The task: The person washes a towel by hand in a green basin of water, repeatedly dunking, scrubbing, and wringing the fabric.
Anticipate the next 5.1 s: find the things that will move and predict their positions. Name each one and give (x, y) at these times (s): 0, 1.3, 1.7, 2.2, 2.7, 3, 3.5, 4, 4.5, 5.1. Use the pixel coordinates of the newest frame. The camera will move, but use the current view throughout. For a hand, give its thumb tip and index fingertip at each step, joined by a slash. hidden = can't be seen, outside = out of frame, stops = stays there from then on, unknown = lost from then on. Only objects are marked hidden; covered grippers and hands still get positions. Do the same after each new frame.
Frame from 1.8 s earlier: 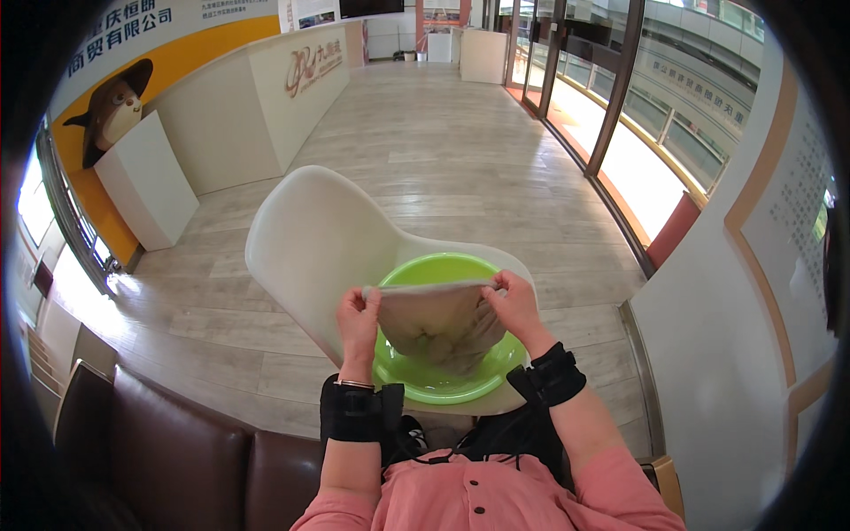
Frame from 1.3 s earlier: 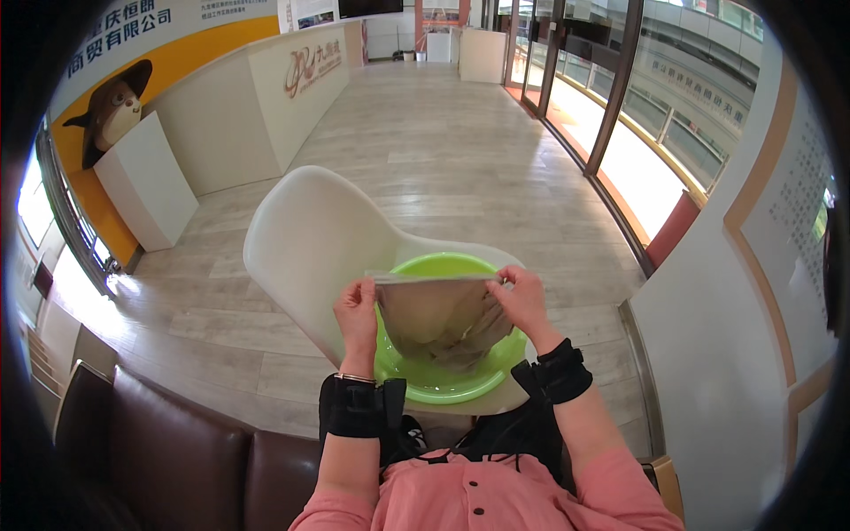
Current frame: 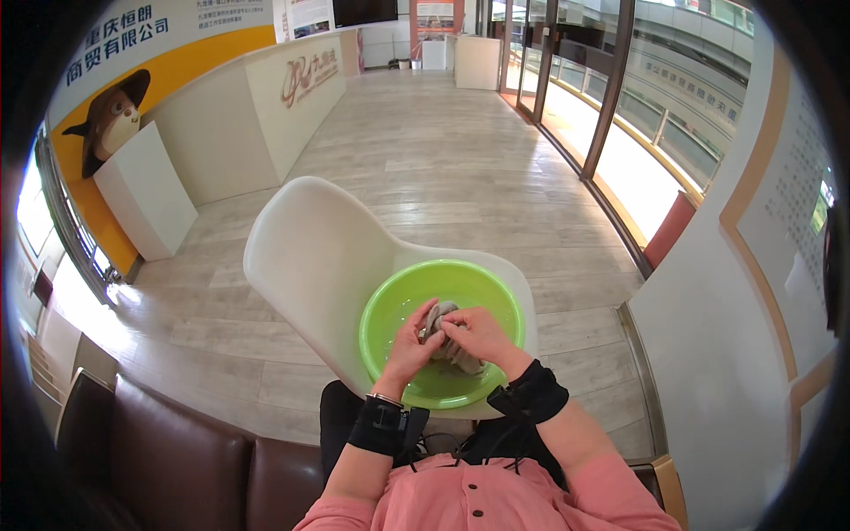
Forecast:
small grey towel: (448, 336) (444, 346) (437, 330) (445, 337) (444, 347) (441, 350) (445, 347) (447, 337) (440, 290) (439, 335)
left hand: (445, 332)/(439, 302) (429, 328)/(431, 315) (406, 302)/(417, 287) (444, 312)/(439, 294) (449, 327)/(451, 315) (437, 327)/(434, 328) (426, 331)/(423, 326) (418, 332)/(411, 327) (405, 260)/(398, 256) (408, 313)/(403, 311)
right hand: (446, 324)/(443, 326) (453, 326)/(463, 323) (460, 300)/(469, 305) (446, 299)/(449, 299) (447, 316)/(444, 310) (463, 337)/(471, 335) (473, 326)/(483, 320) (475, 300)/(489, 297) (490, 241)/(507, 241) (474, 315)/(487, 311)

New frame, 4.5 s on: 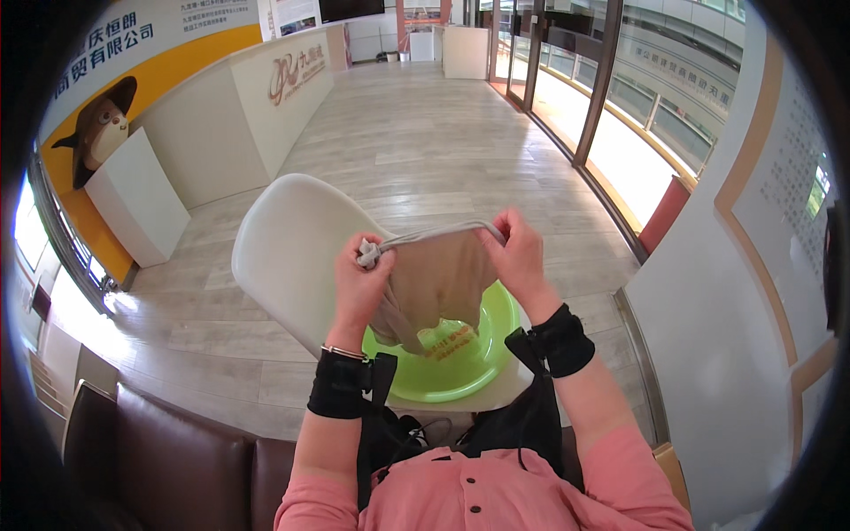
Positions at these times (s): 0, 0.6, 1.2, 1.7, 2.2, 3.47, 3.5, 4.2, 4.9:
small grey towel: (430, 281) (433, 327) (429, 333) (429, 342) (427, 345) (435, 317) (432, 314) (436, 325) (420, 339)
left hand: (394, 252)/(387, 249) (402, 306)/(396, 305) (408, 312)/(412, 316) (426, 330)/(435, 316) (412, 307)/(430, 305) (394, 298)/(411, 294) (388, 296)/(405, 290) (414, 333)/(406, 321) (409, 326)/(423, 320)
right hand: (479, 230)/(497, 229) (467, 306)/(481, 301) (460, 308)/(460, 304) (435, 315)/(438, 315) (434, 325)/(433, 317) (435, 299)/(429, 284) (436, 291)/(431, 277) (454, 295)/(454, 280) (415, 339)/(412, 326)

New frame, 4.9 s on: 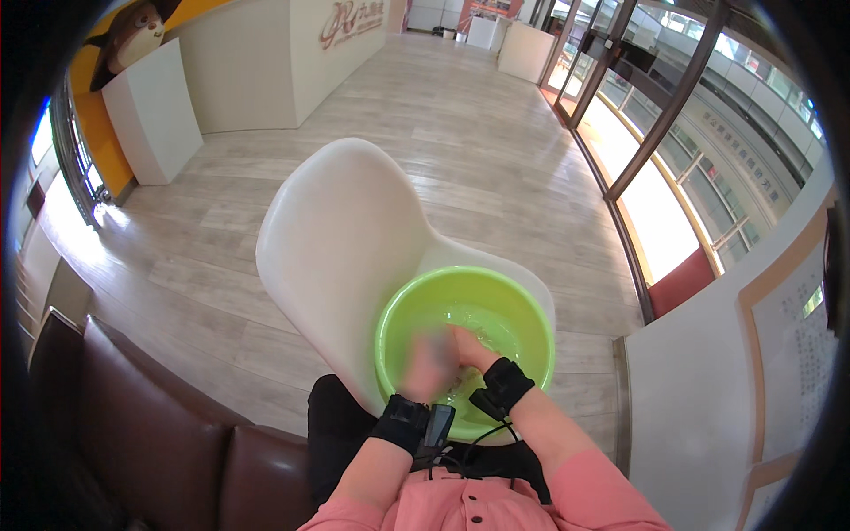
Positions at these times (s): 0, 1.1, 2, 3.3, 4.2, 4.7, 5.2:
small grey towel: (440, 352) (459, 346) (444, 349) (454, 326) (427, 343) (443, 362) (458, 341)
left hand: (433, 337)/(448, 331) (442, 327)/(439, 322) (434, 330)/(452, 336) (424, 336)/(410, 326) (408, 330)/(433, 332) (424, 336)/(447, 336) (442, 335)/(438, 323)
right hand: (435, 350)/(433, 335) (470, 322)/(476, 315) (441, 344)/(445, 326) (486, 317)/(486, 296) (426, 356)/(429, 352) (435, 358)/(428, 353) (473, 322)/(477, 319)

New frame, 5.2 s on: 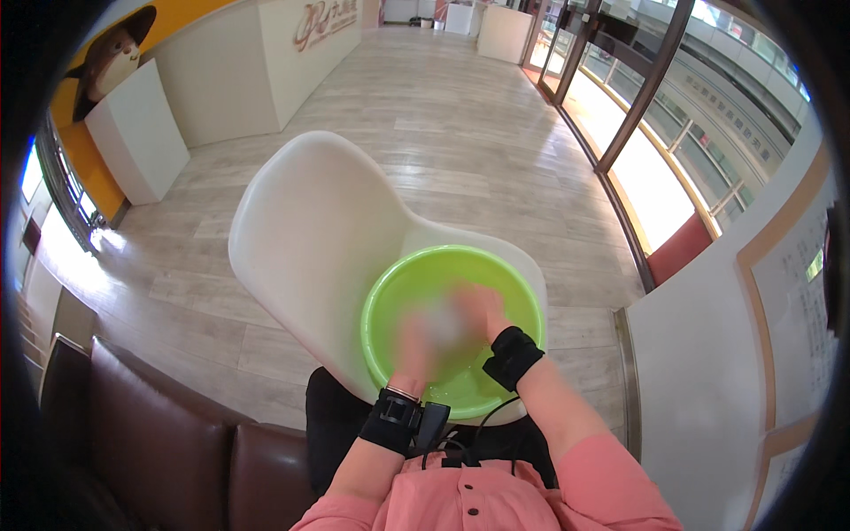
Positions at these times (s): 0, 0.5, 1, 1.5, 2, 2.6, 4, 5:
small grey towel: (442, 323) (440, 330) (419, 330) (430, 352) (439, 319) (425, 329) (433, 325) (424, 334)
left hand: (425, 318)/(421, 306) (429, 328)/(426, 315) (404, 314)/(421, 320) (414, 314)/(432, 316) (411, 317)/(398, 311) (415, 318)/(418, 316) (420, 331)/(406, 322) (412, 319)/(431, 321)
right hand: (457, 302)/(460, 298) (463, 308)/(468, 300) (417, 336)/(420, 336) (417, 324)/(422, 329) (470, 297)/(476, 295) (432, 329)/(438, 320) (473, 310)/(470, 297) (413, 347)/(425, 343)

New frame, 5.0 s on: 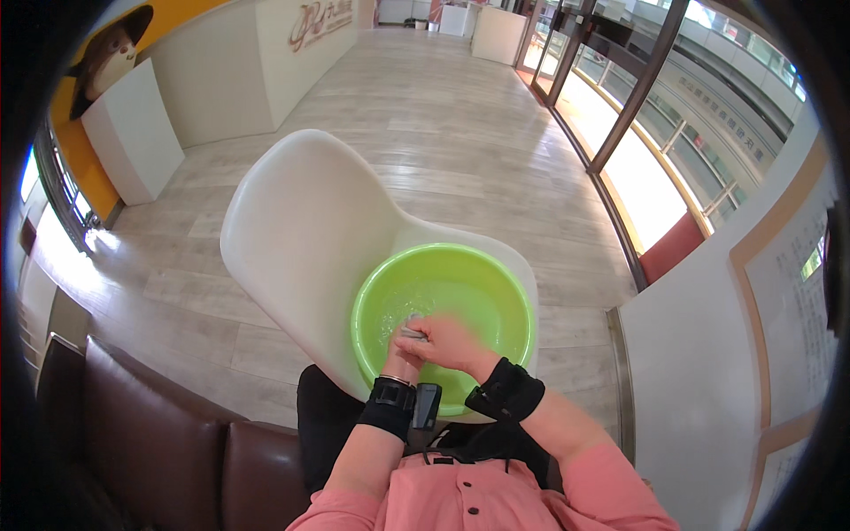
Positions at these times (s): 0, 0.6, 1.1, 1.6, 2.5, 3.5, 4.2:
small grey towel: (413, 332) (432, 332) (422, 329) (408, 331) (432, 335) (408, 333) (418, 343)
left hand: (401, 317)/(420, 319) (402, 309)/(415, 311) (411, 331)/(400, 322) (402, 314)/(422, 313) (406, 310)/(422, 309) (398, 318)/(407, 318) (427, 333)/(435, 327)
right hand: (402, 344)/(414, 341) (433, 302)/(440, 312) (441, 327)/(438, 309) (412, 331)/(420, 322) (431, 299)/(440, 303) (410, 328)/(415, 326) (407, 331)/(417, 335)

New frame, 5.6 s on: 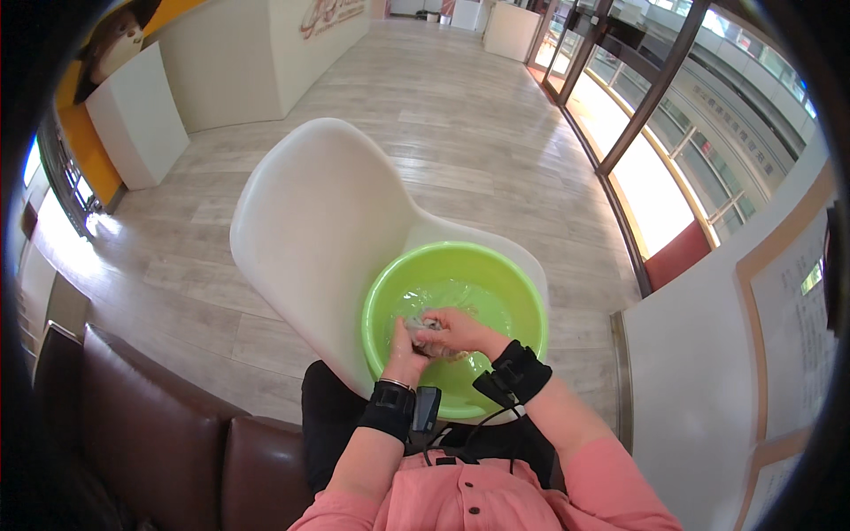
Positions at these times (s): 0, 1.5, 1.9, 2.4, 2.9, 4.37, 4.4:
small grey towel: (425, 332) (439, 325) (416, 327) (422, 346) (441, 318) (424, 346) (424, 342)
left hand: (407, 314)/(429, 316) (420, 323)/(399, 316) (400, 311)/(426, 311) (414, 314)/(428, 316) (414, 307)/(420, 306) (411, 310)/(429, 314) (413, 309)/(430, 313)
right hand: (420, 338)/(417, 329) (467, 313)/(472, 295) (416, 339)/(422, 328) (418, 325)/(426, 330) (466, 289)/(474, 291) (417, 319)/(425, 330) (419, 317)/(426, 328)

